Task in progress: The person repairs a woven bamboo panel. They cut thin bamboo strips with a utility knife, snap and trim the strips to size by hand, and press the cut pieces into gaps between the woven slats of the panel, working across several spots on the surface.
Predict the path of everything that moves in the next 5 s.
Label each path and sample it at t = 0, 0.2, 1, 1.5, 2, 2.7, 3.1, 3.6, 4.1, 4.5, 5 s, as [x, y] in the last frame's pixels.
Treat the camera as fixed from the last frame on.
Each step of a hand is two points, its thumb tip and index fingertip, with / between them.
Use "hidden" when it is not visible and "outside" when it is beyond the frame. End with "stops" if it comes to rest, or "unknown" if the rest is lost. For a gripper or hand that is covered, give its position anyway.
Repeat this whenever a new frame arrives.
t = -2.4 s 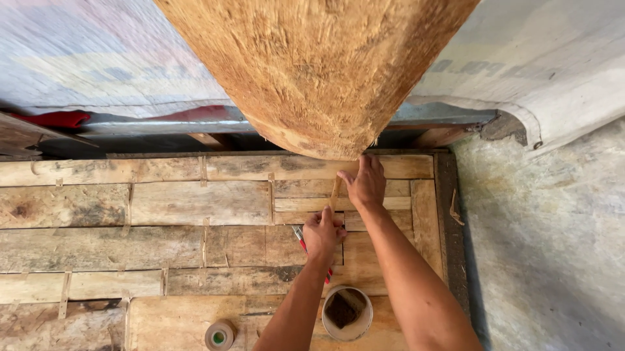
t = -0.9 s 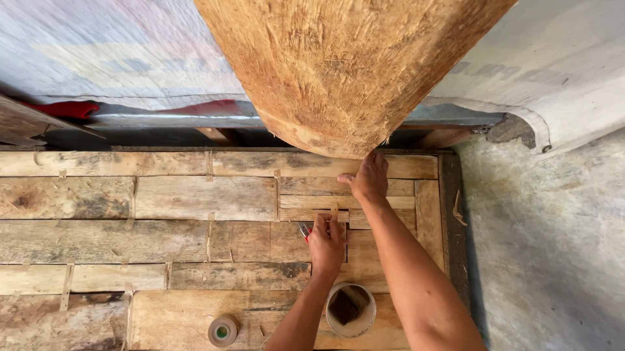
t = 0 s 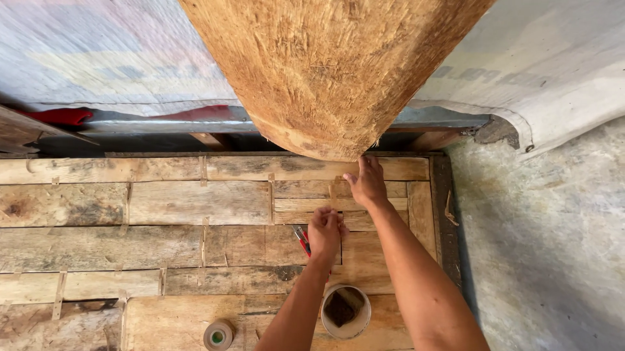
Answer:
brown paper tape strip: [333, 202] [331, 204] [329, 208] [330, 209] [329, 210] [328, 213] [329, 212] [330, 212] [333, 211] [317, 214] [294, 219]
left hand: [334, 210]/[335, 213] [331, 214]/[333, 222] [327, 217]/[330, 221] [329, 218]/[331, 222] [329, 218]/[330, 222] [328, 219]/[329, 223] [329, 217]/[331, 223] [335, 216]/[335, 225] [342, 219]/[336, 218] [355, 224]/[352, 224] [298, 221]/[298, 216]
right hand: [345, 175]/[360, 158] [340, 178]/[359, 157] [328, 195]/[359, 154] [328, 200]/[360, 156] [328, 202]/[358, 156] [329, 206]/[355, 157] [329, 204]/[355, 160] [327, 201]/[357, 156] stops

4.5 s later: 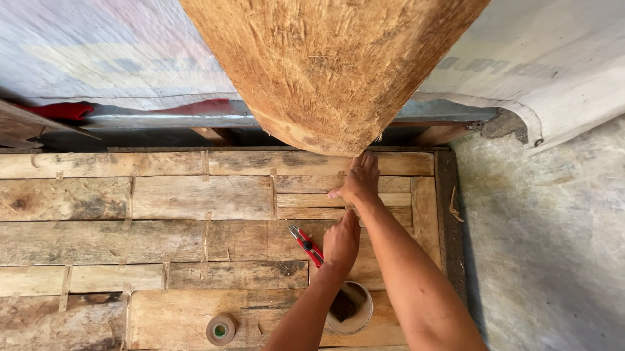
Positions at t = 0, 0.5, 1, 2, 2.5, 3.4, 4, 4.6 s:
brown paper tape strip: [318, 209] [296, 214] [282, 224] [256, 243] stops
plastic cup with dark sponge: [351, 307] [351, 307] [351, 307] [338, 326] [288, 350] [297, 338] stops
red utility knife: [308, 247] [308, 247] [308, 247] [308, 247] [308, 247] [342, 242] [359, 231] [352, 222]
left hand: [356, 219]/[353, 219] [299, 217]/[299, 211] [250, 225]/[242, 208] [257, 305]/[259, 296] [263, 312]/[264, 304] [306, 239]/[301, 216] [316, 237]/[310, 211] [313, 239]/[315, 212]
right hand: [327, 196]/[364, 150] [329, 192]/[360, 151] [346, 196]/[353, 196] [349, 305]/[345, 298] [300, 326]/[299, 318] [335, 244]/[345, 234] [354, 235]/[362, 230] [346, 226]/[352, 222]

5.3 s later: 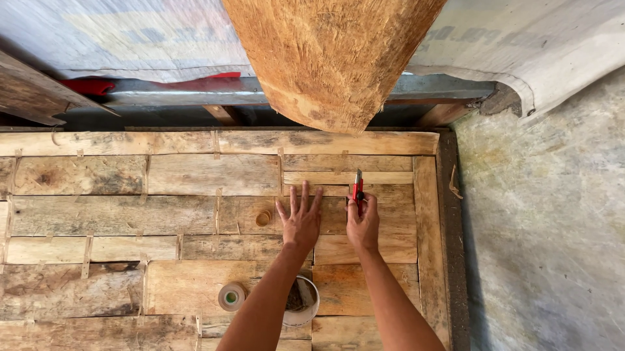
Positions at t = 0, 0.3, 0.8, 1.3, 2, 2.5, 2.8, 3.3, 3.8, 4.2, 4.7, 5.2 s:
red utility knife: [358, 191] [359, 192] [356, 191] [366, 201] [350, 201] [350, 201] [350, 200] [349, 201] stops
left hand: [317, 211]/[321, 188] [319, 211]/[322, 187] [312, 217]/[326, 189] [338, 214]/[336, 189] stops
right hand: [351, 201]/[356, 196] [352, 202]/[356, 197] [351, 201]/[354, 195] [362, 211]/[371, 204] [350, 220]/[357, 194] [349, 221]/[358, 194] [350, 221]/[358, 194] [349, 222]/[358, 194] [345, 221]/[355, 192] [344, 220]/[355, 192] [345, 223]/[356, 195] [345, 228]/[355, 197]

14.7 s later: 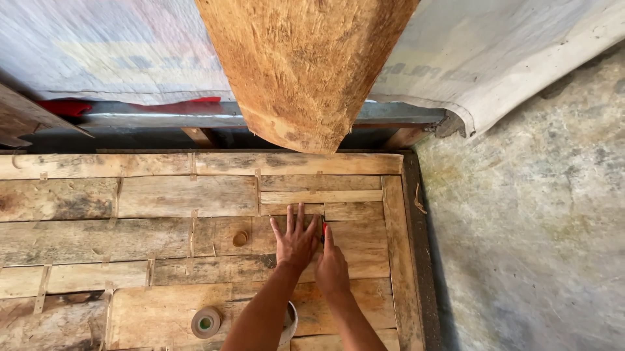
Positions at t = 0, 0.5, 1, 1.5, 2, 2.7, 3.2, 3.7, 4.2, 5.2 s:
red utility knife: [324, 230] [326, 222] [322, 219] [327, 232] [351, 210] [359, 212] stops
right hand: [322, 253]/[332, 225] [325, 239]/[332, 214] [322, 238]/[331, 212] [325, 252]/[334, 225] [351, 225]/[355, 226] [325, 215]/[323, 201] [325, 213]/[326, 202] [325, 212]/[327, 203] [325, 212]/[325, 202] [326, 208]/[328, 207]

